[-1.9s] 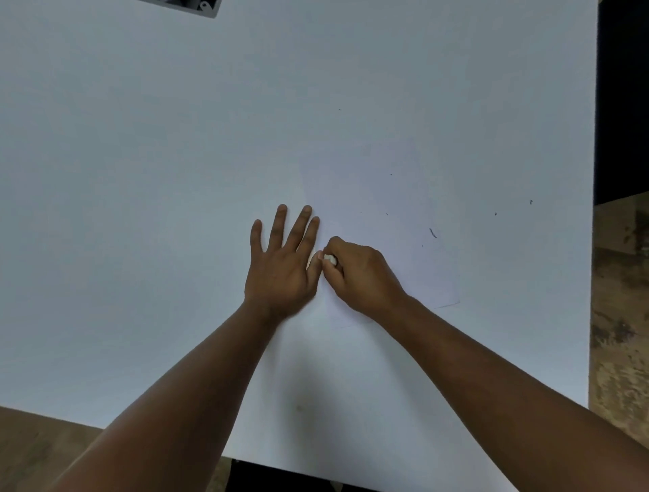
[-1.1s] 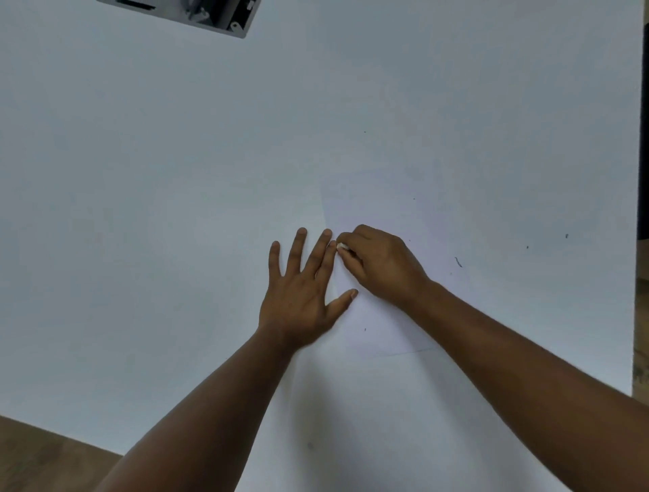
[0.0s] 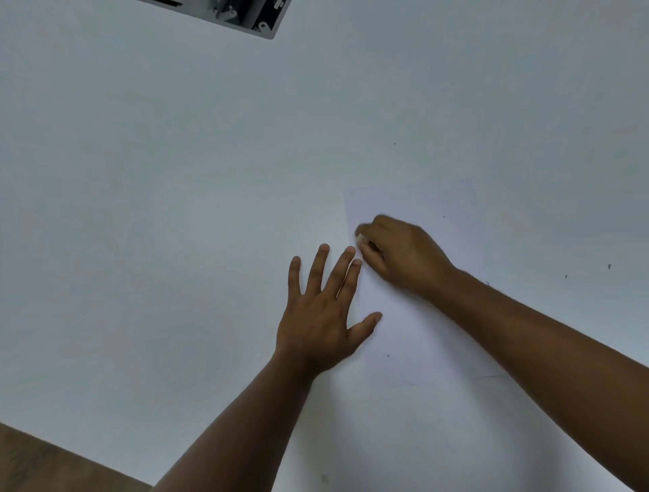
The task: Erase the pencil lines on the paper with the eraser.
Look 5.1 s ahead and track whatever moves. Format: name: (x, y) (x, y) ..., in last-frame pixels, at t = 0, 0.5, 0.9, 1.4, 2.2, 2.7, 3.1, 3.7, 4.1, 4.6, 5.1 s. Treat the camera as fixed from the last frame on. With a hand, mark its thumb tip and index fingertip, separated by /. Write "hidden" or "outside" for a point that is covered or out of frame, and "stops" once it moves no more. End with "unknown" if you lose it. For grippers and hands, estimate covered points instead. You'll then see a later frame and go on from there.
small white eraser: (362, 239) (380, 257) (459, 185) (443, 224) (510, 177) (444, 209) (389, 252) (421, 258) (489, 252) (401, 310) (397, 297)
white sheet of paper: (428, 282) (428, 282) (428, 282) (428, 282) (488, 256) (438, 294) stops
left hand: (374, 309)/(352, 258) (374, 311)/(353, 259) (373, 309)/(349, 260) (374, 314)/(359, 264) (374, 313)/(357, 263) (373, 312)/(369, 265) (378, 322)/(367, 270) (380, 324)/(372, 270) (380, 325)/(370, 271) (380, 326)/(369, 270) (380, 324)/(365, 268)
right hand: (364, 238)/(363, 241) (382, 257)/(377, 256) (464, 190)/(458, 198) (445, 229)/(442, 233) (516, 179)/(509, 194) (448, 212)/(443, 218) (395, 255)/(394, 256) (415, 255)/(414, 244) (493, 253)/(489, 258) (406, 310)/(400, 304) (403, 298)/(400, 297)

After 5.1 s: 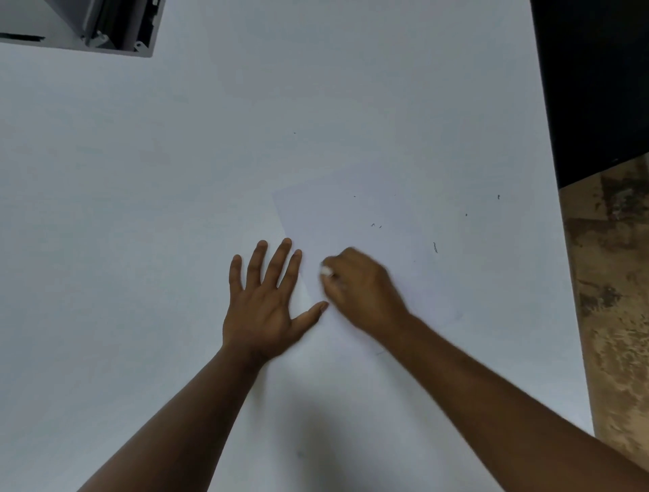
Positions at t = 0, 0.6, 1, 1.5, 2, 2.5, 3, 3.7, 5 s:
small white eraser: (326, 271) (333, 251) (344, 322) (328, 322) (330, 335) (335, 286) (309, 272) (312, 235) (331, 265)
white sheet of paper: (367, 254) (367, 254) (367, 254) (367, 254) (367, 254) (369, 262) (370, 270) stops
left hand: (319, 299)/(295, 253) (307, 291)/(298, 253) (296, 288)/(296, 253) (296, 287)/(295, 254) (294, 287)/(294, 256) (307, 292)/(284, 249) (323, 317)/(301, 277) (323, 320)/(299, 278) (333, 324)/(298, 278)
right hand: (330, 270)/(329, 270) (338, 252)/(333, 244) (364, 323)/(346, 318) (338, 324)/(334, 320) (340, 335)/(332, 331) (334, 286)/(335, 289) (309, 275)/(308, 270) (313, 229)/(314, 232) (334, 260)/(332, 256)

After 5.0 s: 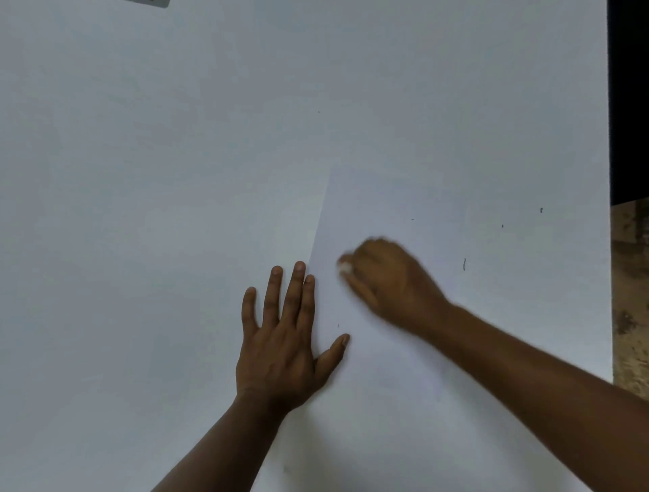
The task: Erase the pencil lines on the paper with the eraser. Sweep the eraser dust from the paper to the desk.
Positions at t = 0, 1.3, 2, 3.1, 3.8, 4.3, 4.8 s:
small white eraser: (345, 267) (446, 251) (458, 277) (493, 266) (482, 241) (450, 150) (423, 126)
left hand: (339, 332)/(305, 276) (335, 332)/(305, 275) (371, 282)/(368, 260) (447, 260)/(460, 253) (441, 269)/(444, 268) (405, 239)/(411, 231) (341, 208)/(344, 192)
right hand: (349, 262)/(346, 256) (459, 248)/(443, 244) (465, 283)/(458, 282) (519, 283)/(501, 269) (491, 246)/(490, 246) (461, 156)/(461, 151) (437, 134)/(433, 130)

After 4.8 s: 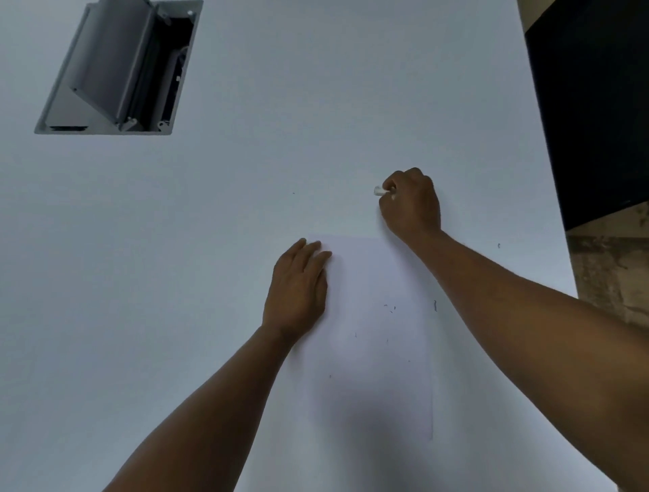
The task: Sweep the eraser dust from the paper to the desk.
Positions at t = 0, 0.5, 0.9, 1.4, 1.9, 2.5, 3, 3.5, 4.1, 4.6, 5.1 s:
left hand: (318, 273)/(322, 257) (313, 271)/(318, 244) (313, 272)/(318, 245) (313, 274)/(316, 246) (315, 274)/(317, 244) (314, 275)/(318, 246) (316, 274)/(319, 245) (314, 275)/(318, 245) (316, 273)/(318, 246) (319, 272)/(318, 245) (330, 326)/(329, 287)
right hand: (392, 197)/(389, 193) (335, 197)/(335, 172) (379, 223)/(374, 224) (409, 263)/(401, 243) (380, 307)/(405, 275) (369, 336)/(395, 304) (334, 305)/(357, 269) (323, 348)/(353, 311) (396, 385)/(428, 348) (408, 367)/(438, 327) (329, 417)/(352, 368)

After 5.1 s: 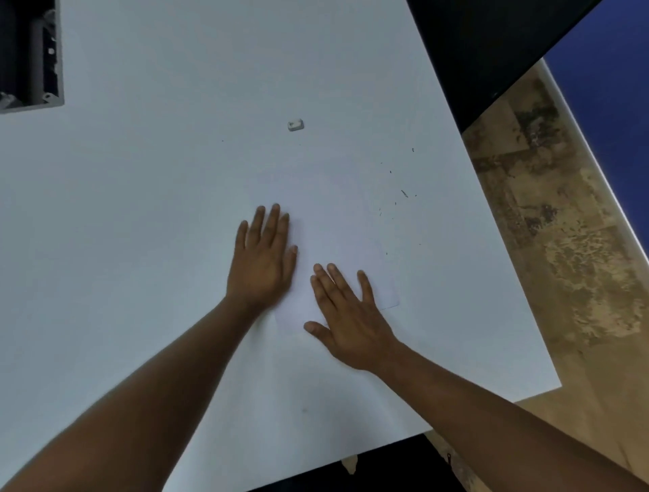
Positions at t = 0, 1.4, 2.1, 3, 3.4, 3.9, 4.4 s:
white sheet of paper: (322, 241) (322, 241) (322, 241) (319, 245) (297, 238) (283, 237) (260, 233)
left hand: (290, 247)/(281, 216) (313, 332)/(297, 299) (311, 334)/(293, 299) (322, 262)/(295, 230) (301, 261)/(271, 233) (281, 262)/(253, 235) (358, 253)/(334, 224)
right hand: (309, 319)/(319, 279) (305, 256)/(307, 220) (345, 248)/(351, 212) (310, 245)/(302, 212) (362, 209)/(372, 180) (384, 241)/(387, 211) (393, 282)/(388, 245)

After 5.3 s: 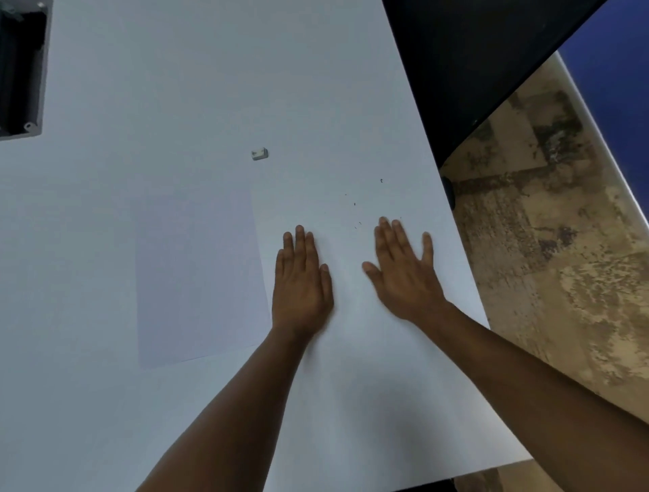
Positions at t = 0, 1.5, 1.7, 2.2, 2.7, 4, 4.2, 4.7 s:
left hand: (320, 266)/(304, 235) (316, 270)/(302, 239) (317, 269)/(302, 240) (325, 270)/(305, 237) (320, 267)/(307, 236) (331, 275)/(309, 241) (324, 269)/(306, 237) (322, 269)/(306, 236)
right hand: (370, 261)/(382, 228) (309, 225)/(319, 196) (341, 226)/(364, 197) (240, 190)/(252, 165) (292, 220)/(308, 193) (258, 209)/(274, 185) (288, 208)/(311, 184) (280, 216)/(297, 189)

